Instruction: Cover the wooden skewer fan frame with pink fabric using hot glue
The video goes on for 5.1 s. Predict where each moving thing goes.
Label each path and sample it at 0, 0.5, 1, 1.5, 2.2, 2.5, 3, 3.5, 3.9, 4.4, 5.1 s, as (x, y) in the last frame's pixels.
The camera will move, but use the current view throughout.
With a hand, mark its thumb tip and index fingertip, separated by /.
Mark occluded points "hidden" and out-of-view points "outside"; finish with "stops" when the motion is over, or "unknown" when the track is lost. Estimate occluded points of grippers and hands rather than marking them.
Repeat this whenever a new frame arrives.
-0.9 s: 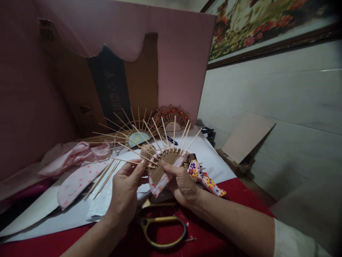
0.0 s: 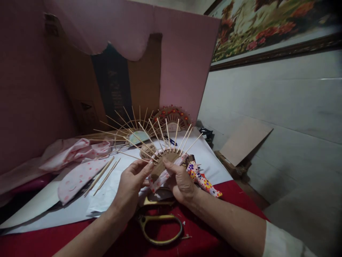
cardboard fan frame with wooden skewers and pink trim: (164, 164) (160, 156) (133, 141) (135, 140) (141, 149) (150, 153) (149, 154) (138, 147) (133, 144) (138, 146) (138, 146)
gold-handled scissors: (155, 217) (155, 217) (139, 216) (139, 212) (194, 162) (184, 159) (180, 154) (186, 180) (155, 181) (144, 177) (149, 190)
left hand: (154, 165)/(152, 164) (154, 166)/(148, 162) (128, 151)/(124, 148) (129, 151)/(124, 148) (130, 154)/(127, 156) (137, 155)/(139, 159) (136, 157)/(137, 159) (127, 151)/(124, 155) (124, 150)/(122, 153) (128, 151)/(126, 153) (129, 151)/(126, 153)
right hand: (164, 158)/(162, 159) (165, 158)/(161, 160) (157, 221)/(155, 201) (160, 218)/(149, 207) (217, 175)/(208, 159) (209, 168)/(198, 157) (208, 165)/(196, 155) (215, 187)/(200, 175) (167, 186)/(159, 179) (159, 177)/(157, 178) (160, 199)/(165, 201)

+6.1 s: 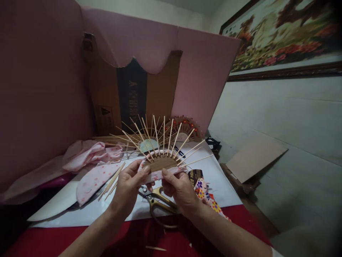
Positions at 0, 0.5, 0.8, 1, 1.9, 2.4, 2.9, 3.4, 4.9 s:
cardboard fan frame with wooden skewers and pink trim: (163, 164) (163, 172) (164, 172) (164, 172) (170, 165) (169, 165) (168, 166) (159, 156) (166, 162)
floral hot glue gun: (206, 196) (206, 196) (206, 196) (206, 196) (206, 196) (206, 196) (206, 196) (207, 192) (187, 176)
left hand: (151, 168)/(152, 165) (150, 166)/(151, 171) (151, 167)/(151, 172) (151, 167)/(151, 169) (159, 171)/(160, 172) (160, 174)/(162, 176) (161, 174)/(164, 178) (154, 167)/(155, 171) (165, 178)/(168, 176)
right hand: (165, 170)/(166, 179) (166, 176)/(165, 187) (166, 176)/(165, 187) (166, 176)/(165, 187) (174, 169)/(173, 179) (178, 167)/(175, 179) (176, 168)/(172, 179) (206, 191)/(204, 187) (179, 187)/(172, 180)

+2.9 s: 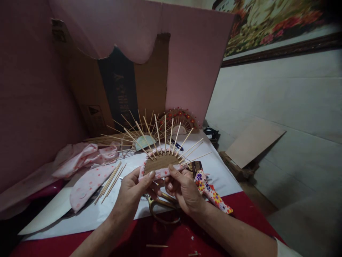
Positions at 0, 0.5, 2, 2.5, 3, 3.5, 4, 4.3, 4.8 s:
cardboard fan frame with wooden skewers and pink trim: (162, 163) (152, 154) (160, 160) (159, 160) (159, 162) stops
floral hot glue gun: (210, 191) (205, 186) (181, 173) (179, 170) (179, 169) (179, 170) (178, 170) (176, 172) (177, 168)
left hand: (155, 173)/(159, 177) (147, 166)/(148, 170) (159, 177)/(163, 174) (160, 178)/(166, 177) (160, 179)/(165, 178) (160, 178)/(165, 177) (160, 177)/(165, 177) (159, 178)/(165, 176) (161, 179)/(166, 179)
right hand: (171, 165)/(168, 176) (204, 185)/(202, 181) (173, 186)/(165, 178) (172, 183)/(169, 185) (176, 181)/(172, 186) (174, 182)/(171, 186) (173, 181)/(170, 186) (170, 185)/(164, 181) (172, 182)/(167, 181)

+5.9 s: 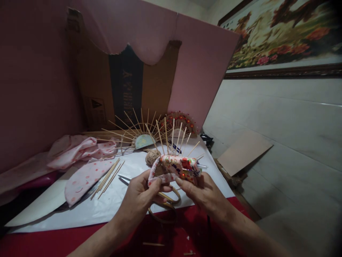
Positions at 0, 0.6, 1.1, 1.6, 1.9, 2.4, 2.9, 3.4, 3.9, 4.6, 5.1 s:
cardboard fan frame with wooden skewers and pink trim: (164, 163) (163, 163) (163, 163) (164, 160) (164, 160) (160, 159) (156, 156) (168, 160) (169, 162) (182, 159) (181, 162)
floral hot glue gun: (183, 167) (183, 167) (183, 167) (181, 170) (181, 170) (227, 151) (195, 183) (210, 188) stops
left hand: (165, 177)/(169, 178) (166, 176)/(170, 177) (166, 176)/(169, 177) (165, 177)/(169, 178) (165, 177)/(169, 176) (153, 167)/(157, 169) (151, 165)/(152, 167) (161, 173)/(163, 173) (163, 173)/(165, 171) (118, 167)/(120, 171) (112, 171)/(114, 175)
right hand: (178, 178)/(171, 173) (180, 180)/(174, 174) (179, 179)/(171, 172) (176, 182)/(167, 176) (177, 184)/(170, 179) (211, 161)/(205, 158) (197, 189)/(196, 180) (172, 175)/(165, 179) (169, 174)/(163, 172) (183, 166)/(181, 168) (182, 168)/(181, 170)

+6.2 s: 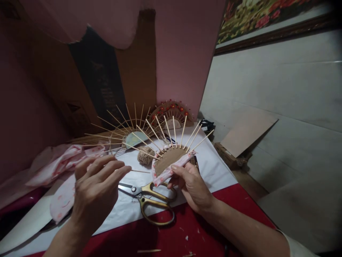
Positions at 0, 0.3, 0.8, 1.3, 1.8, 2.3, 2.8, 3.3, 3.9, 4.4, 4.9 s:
cardboard fan frame with wooden skewers and pink trim: (170, 159) (170, 162) (172, 161) (175, 158) (173, 158) (172, 158) (178, 154) (170, 161) (168, 164) (163, 168) (163, 169)
wooden skewer: (135, 171) (137, 173) (146, 170) (140, 169) (114, 177) (134, 175) (144, 175) (131, 182) (123, 172) stops
left hand: (122, 172)/(131, 170) (124, 175)/(134, 174) (121, 177)/(136, 169) (119, 175)/(129, 166) (105, 165)/(54, 133) (122, 168)/(113, 154) (134, 176)/(124, 159) (147, 183)/(147, 177) (133, 168)/(132, 172) stops
right hand: (172, 166)/(172, 168) (168, 175)/(169, 169) (169, 170)/(171, 170) (170, 165)/(170, 164) (168, 166)/(167, 165) (166, 166)/(164, 174) (167, 163)/(165, 165) (157, 174)/(157, 173) (157, 179)/(156, 181) (151, 186)/(151, 190) (152, 187)/(151, 192)

